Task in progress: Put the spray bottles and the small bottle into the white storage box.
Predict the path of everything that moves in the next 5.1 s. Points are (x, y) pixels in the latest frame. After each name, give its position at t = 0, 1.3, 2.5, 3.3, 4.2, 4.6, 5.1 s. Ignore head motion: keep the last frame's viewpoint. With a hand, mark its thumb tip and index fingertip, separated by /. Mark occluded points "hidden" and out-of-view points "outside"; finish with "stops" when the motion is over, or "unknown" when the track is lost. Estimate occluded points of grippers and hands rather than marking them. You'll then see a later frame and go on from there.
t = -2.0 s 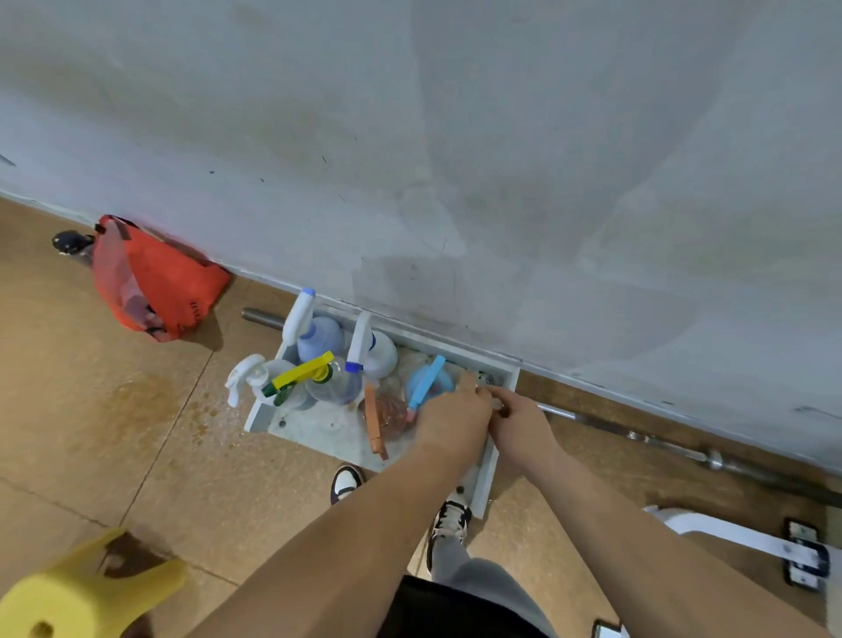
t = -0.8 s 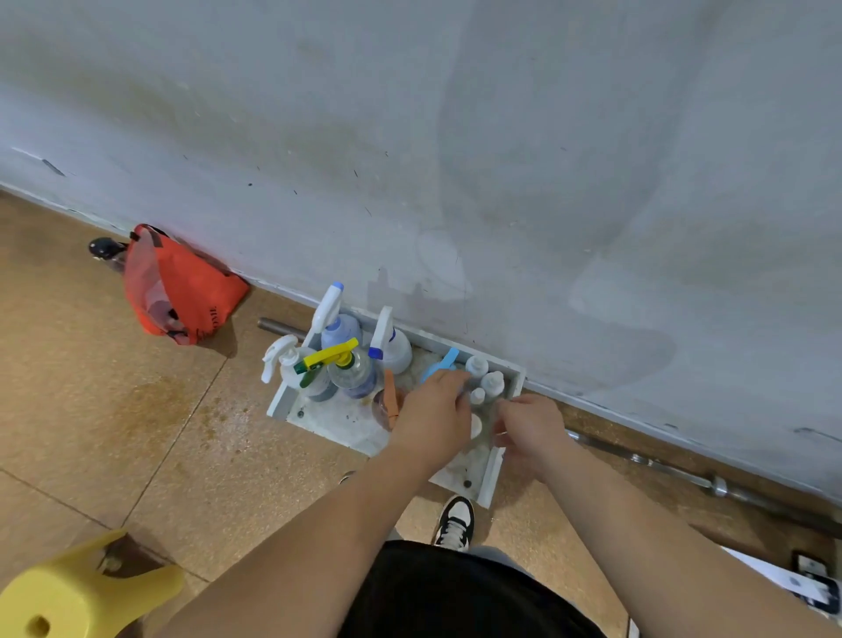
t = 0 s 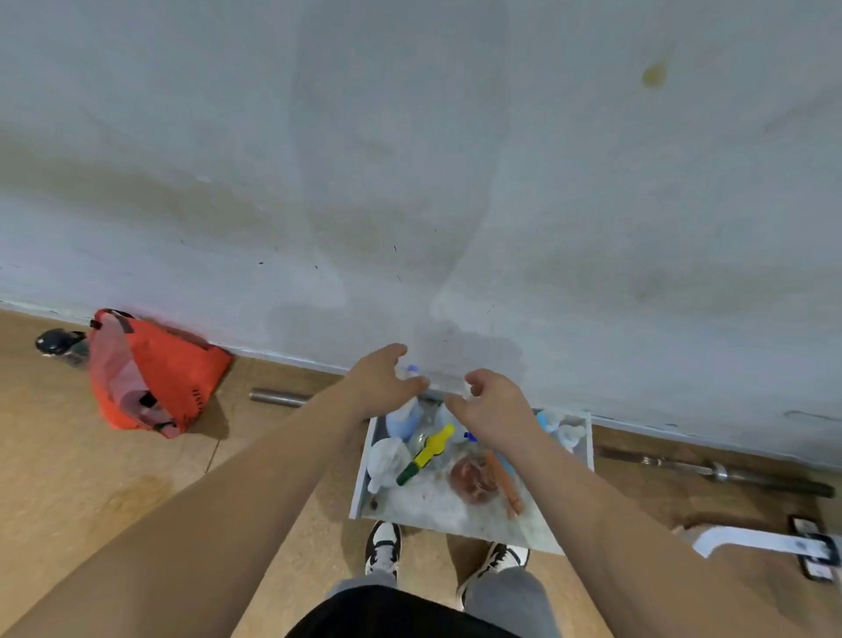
white spray bottle with dark blue nozzle: (451, 421) (459, 411) (448, 412) (470, 416) (454, 409) stops
blue spray bottle with pink collar: (545, 421) (545, 421) (545, 421) (545, 421) (487, 426) (477, 428) (502, 421)
clear spray bottle with yellow-green trigger: (429, 449) (429, 449) (429, 449) (429, 449) (429, 449) (429, 449) (414, 464)
left hand: (427, 379)/(404, 351) (392, 390)/(415, 371) (399, 394)/(403, 391) (461, 385)/(472, 380) (401, 413)/(410, 419) (362, 442)/(379, 430) (379, 449)/(382, 460)
right hand: (450, 391)/(465, 377) (479, 397)/(468, 379) (455, 402)/(447, 389) (559, 406)/(547, 385) (492, 409)/(499, 407) (488, 422)/(474, 393) (429, 477)/(418, 464)

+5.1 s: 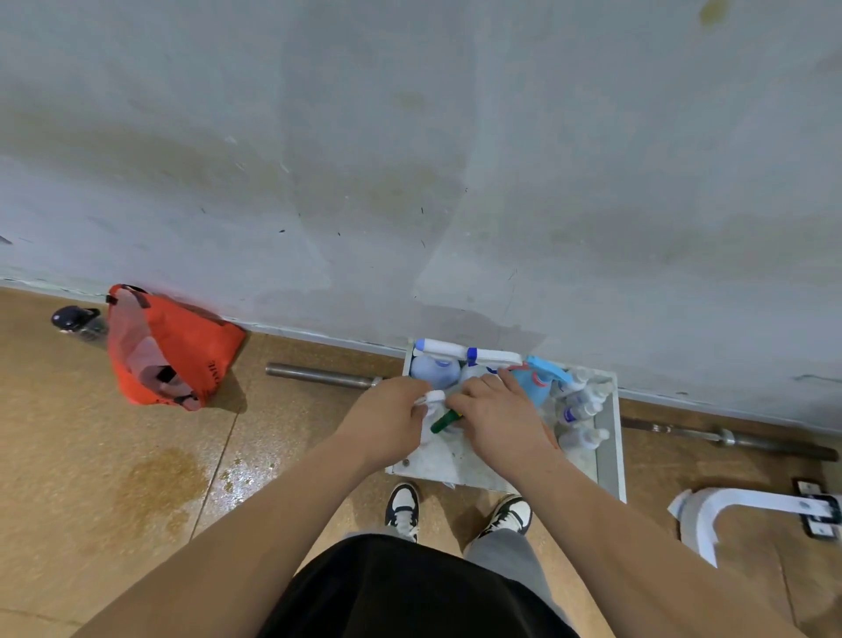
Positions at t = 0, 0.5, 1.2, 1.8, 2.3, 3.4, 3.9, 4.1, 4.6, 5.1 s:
all-white spray bottle: (429, 408) (431, 399) (427, 399) (432, 398) (437, 394) (415, 388) stops
clear spray bottle with yellow-green trigger: (449, 421) (454, 420) (463, 410) (470, 407) (470, 407) (529, 417) (512, 425) (512, 423) (514, 422) (506, 401)
left hand: (422, 402)/(426, 412) (423, 382)/(435, 389) (404, 387)/(427, 387) (407, 391)/(435, 378) (434, 382)/(443, 361) (495, 422)/(517, 398) (469, 433)/(483, 423) (475, 403)/(481, 400) (476, 406)/(484, 408) (526, 416)/(529, 428)
right hand: (468, 430)/(457, 419) (462, 413)/(461, 407) (493, 415)/(479, 402) (496, 405)/(484, 388) (480, 401)/(484, 390) (553, 433)/(536, 412) (559, 453)/(544, 442) (555, 431)/(548, 421) (551, 413)/(549, 418) (551, 421)/(553, 429)

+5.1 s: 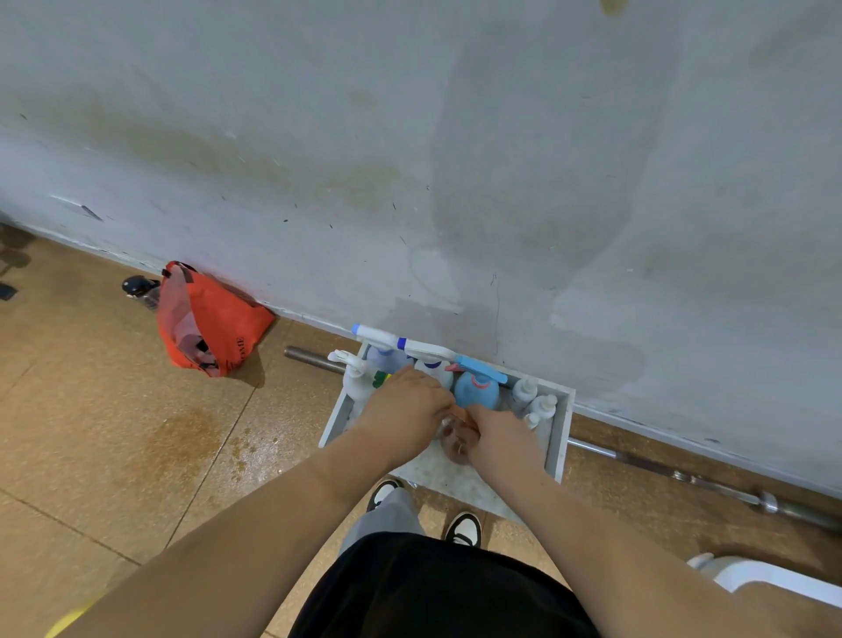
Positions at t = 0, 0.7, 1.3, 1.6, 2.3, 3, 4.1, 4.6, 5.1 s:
small bottle with purple label: (530, 421) (530, 421) (530, 421) (530, 421) (530, 421) (530, 421) (530, 421) (521, 426) (510, 432)
small white bottle with pale label: (523, 451) (523, 451) (523, 451) (523, 451) (523, 451) (523, 451) (523, 451) (526, 455) (541, 460)
left hand: (434, 409)/(437, 421) (514, 359)/(517, 361) (524, 381)/(525, 378) (527, 348)/(516, 346) (519, 377)/(514, 375) (504, 387)/(510, 388) (526, 402)/(533, 401) (508, 427)/(529, 408) (507, 401)/(497, 404)
right hand: (467, 420)/(471, 429) (571, 408)/(565, 392) (568, 399)/(555, 385) (577, 376)/(571, 376) (567, 392)/(545, 383) (550, 400)/(535, 385) (547, 416)/(548, 383) (525, 459)/(529, 439) (564, 431)/(563, 437)

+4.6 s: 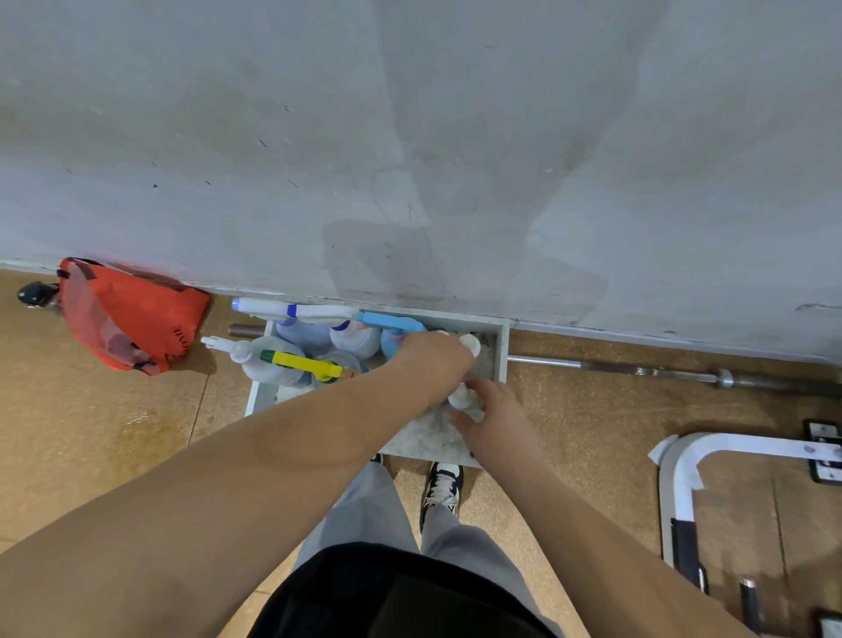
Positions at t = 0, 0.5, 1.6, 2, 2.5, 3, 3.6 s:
small bottle with purple label: (449, 375) (436, 383) (438, 406) (439, 409) (431, 409) stops
left hand: (428, 380)/(452, 353) (421, 353)/(407, 360) (431, 387)/(424, 378) (424, 388)/(425, 386) (426, 398)/(420, 385) (413, 403)/(408, 395) (413, 400)/(413, 396)
right hand: (457, 407)/(461, 385) (492, 371)/(492, 377) (477, 382)/(490, 392) (471, 396)/(464, 378) (478, 384)/(487, 401) (460, 386)/(479, 405) (448, 408)/(456, 420)

